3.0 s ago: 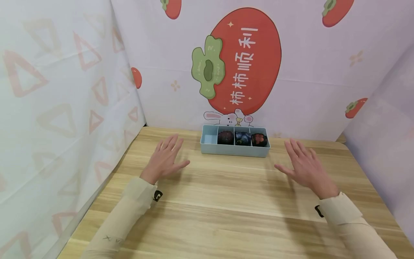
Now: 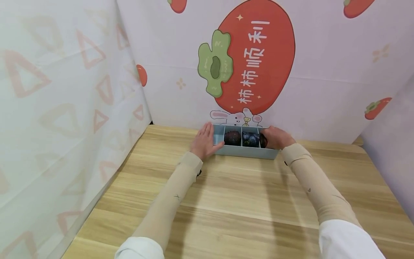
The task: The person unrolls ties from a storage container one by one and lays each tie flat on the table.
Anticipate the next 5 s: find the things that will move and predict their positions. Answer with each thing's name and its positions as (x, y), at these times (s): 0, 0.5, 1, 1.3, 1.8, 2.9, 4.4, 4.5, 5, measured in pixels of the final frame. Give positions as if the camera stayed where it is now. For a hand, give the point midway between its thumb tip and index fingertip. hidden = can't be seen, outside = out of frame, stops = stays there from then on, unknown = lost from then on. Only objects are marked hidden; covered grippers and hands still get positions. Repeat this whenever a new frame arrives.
black tie with orange flowers: (264, 140) (264, 140) (265, 135) (265, 133) (262, 137) (248, 176) (244, 182) stops
left hand: (218, 134) (219, 134) (219, 134) (219, 134) (219, 134) (219, 134) (214, 137) (213, 142) (224, 169)
right hand: (264, 143) (265, 142) (268, 139) (267, 138) (263, 143) (252, 174) (248, 179) (250, 179) (253, 180)

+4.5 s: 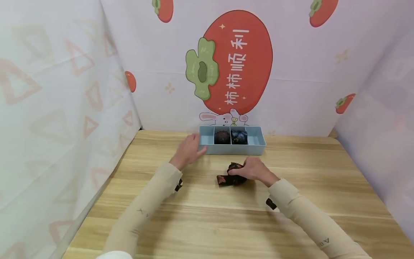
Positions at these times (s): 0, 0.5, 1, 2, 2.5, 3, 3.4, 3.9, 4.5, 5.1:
left hand: (204, 142) (214, 166) (228, 179) (226, 183) (221, 182) (217, 181) (216, 181) stops
right hand: (238, 174) (241, 175) (241, 175) (239, 171) (240, 172) (249, 171) (244, 170) (248, 171) (256, 171) (245, 171)

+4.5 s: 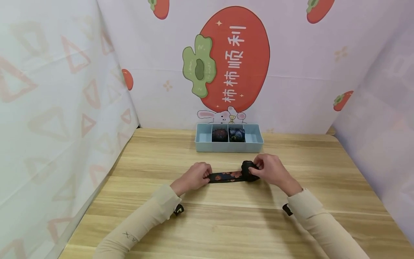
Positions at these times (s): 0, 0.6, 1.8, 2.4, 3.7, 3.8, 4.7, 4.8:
left hand: (210, 178) (210, 179) (210, 179) (209, 179) (201, 178) stops
right hand: (253, 168) (242, 169) (254, 166) (260, 168) (264, 169) (265, 169) (267, 168) (271, 168)

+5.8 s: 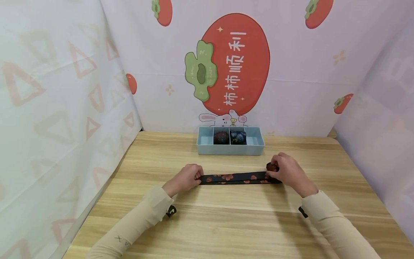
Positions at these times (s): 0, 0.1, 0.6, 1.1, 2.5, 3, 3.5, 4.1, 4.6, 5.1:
left hand: (201, 181) (201, 180) (197, 180) (197, 180) (193, 179) (189, 178) stops
right hand: (271, 171) (274, 171) (277, 170) (273, 172) (278, 170) (282, 170) (280, 171) (292, 171) (287, 171) (295, 172)

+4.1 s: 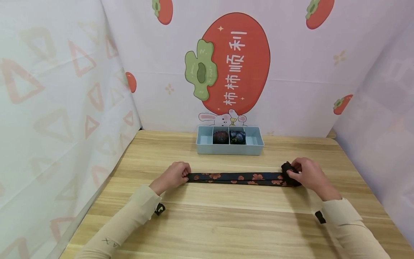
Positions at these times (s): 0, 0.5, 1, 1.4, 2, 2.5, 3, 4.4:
left hand: (188, 178) (188, 178) (186, 178) (186, 178) (186, 178) (186, 178) (186, 178) (179, 179)
right hand: (291, 171) (286, 171) (294, 173) (288, 170) (298, 176) (294, 175) (305, 177) (316, 177)

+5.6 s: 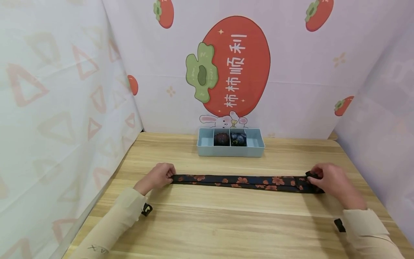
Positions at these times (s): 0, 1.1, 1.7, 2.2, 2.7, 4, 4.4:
black tie with orange flowers: (247, 182) (242, 182) (244, 182) (245, 182) (243, 181) (236, 165) (236, 165)
left hand: (173, 179) (163, 180) (155, 179) (153, 179) (150, 177) (153, 159) (170, 142)
right hand: (313, 179) (313, 178) (329, 181) (333, 177) (336, 185) (320, 168) (303, 151)

